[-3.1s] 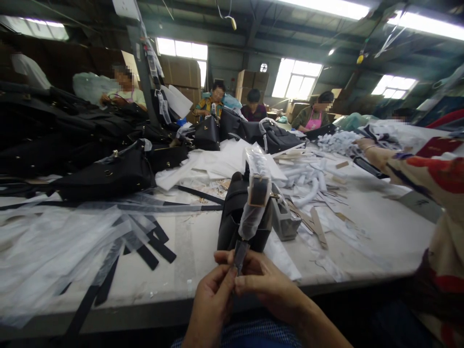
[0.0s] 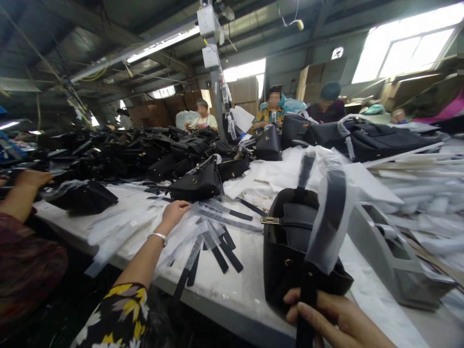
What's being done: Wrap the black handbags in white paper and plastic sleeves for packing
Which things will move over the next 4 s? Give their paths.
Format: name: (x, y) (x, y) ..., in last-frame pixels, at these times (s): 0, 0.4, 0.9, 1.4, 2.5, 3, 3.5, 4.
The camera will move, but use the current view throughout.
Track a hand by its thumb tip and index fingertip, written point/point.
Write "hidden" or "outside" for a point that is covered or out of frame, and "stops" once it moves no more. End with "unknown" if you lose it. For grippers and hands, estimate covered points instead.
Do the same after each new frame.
black handbag with wrapped handle: hidden (301, 253) (300, 252) (300, 247) (297, 243) (298, 241) (292, 242) (291, 243)
clear plastic strap sleeve: hidden (212, 251) (253, 341) outside (286, 318) (293, 311) (292, 309) (292, 294)
left hand: (193, 203)/(190, 202) (220, 243)/(215, 234) (261, 333)/(259, 345) outside (286, 288)/(302, 303) (295, 276)/(296, 274) (290, 286)/(291, 280) (294, 313)/(310, 298)

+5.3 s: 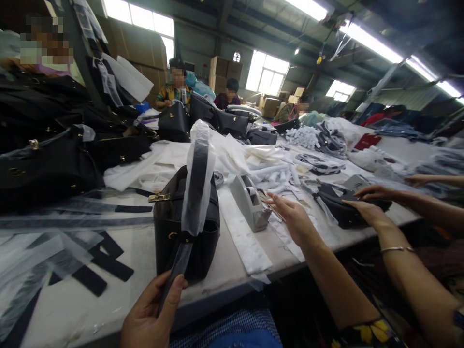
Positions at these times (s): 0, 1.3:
clear plastic strap sleeve: (176, 271) (174, 287)
left hand: (182, 277)/(177, 273) (174, 284)/(182, 293)
right hand: (273, 197)/(266, 202) (184, 274)/(176, 282)

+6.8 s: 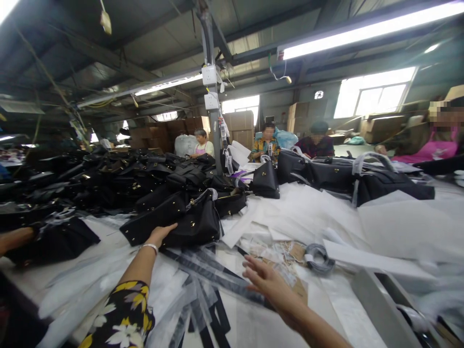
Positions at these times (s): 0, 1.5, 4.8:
right hand: (246, 273)/(244, 260) (359, 329)/(344, 315) unknown

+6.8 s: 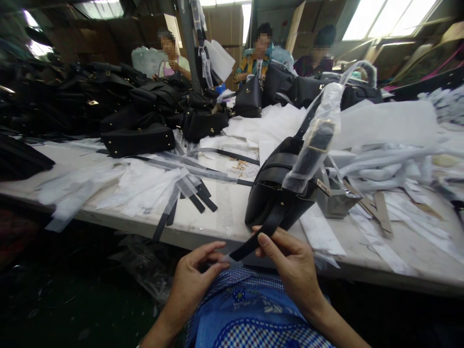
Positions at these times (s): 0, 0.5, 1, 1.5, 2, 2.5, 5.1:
clear plastic strap sleeve: (226, 264) (228, 281) (231, 262) (237, 266) (262, 232) (257, 229) (255, 224)
left hand: (227, 262)/(223, 245) (232, 262)/(229, 245) (231, 262)/(226, 242) (241, 249)/(235, 237) (268, 208)/(259, 201) (260, 223)/(258, 218) (260, 229)/(248, 224)
right hand: (258, 237)/(251, 234) (257, 236)/(251, 243) (261, 231)/(254, 226) (258, 235)/(260, 252) (271, 219)/(267, 225) (266, 212)/(269, 231) (339, 221)/(331, 226)

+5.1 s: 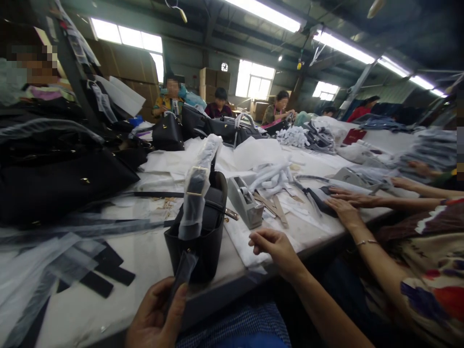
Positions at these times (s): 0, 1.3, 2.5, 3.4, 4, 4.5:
black handbag with wrapped handle: (197, 230) (199, 227) (197, 229) (185, 210) (175, 220) (181, 220)
left hand: (185, 283)/(176, 280) (187, 284)/(193, 305) (187, 287)/(194, 303) (153, 264)/(135, 243) (173, 264)/(176, 260) (53, 244)/(55, 240)
right hand: (252, 235)/(251, 240) (193, 274)/(189, 282) (213, 245)/(206, 270) (177, 52)/(193, 102) (182, 242)/(186, 251) (174, 258)/(179, 268)

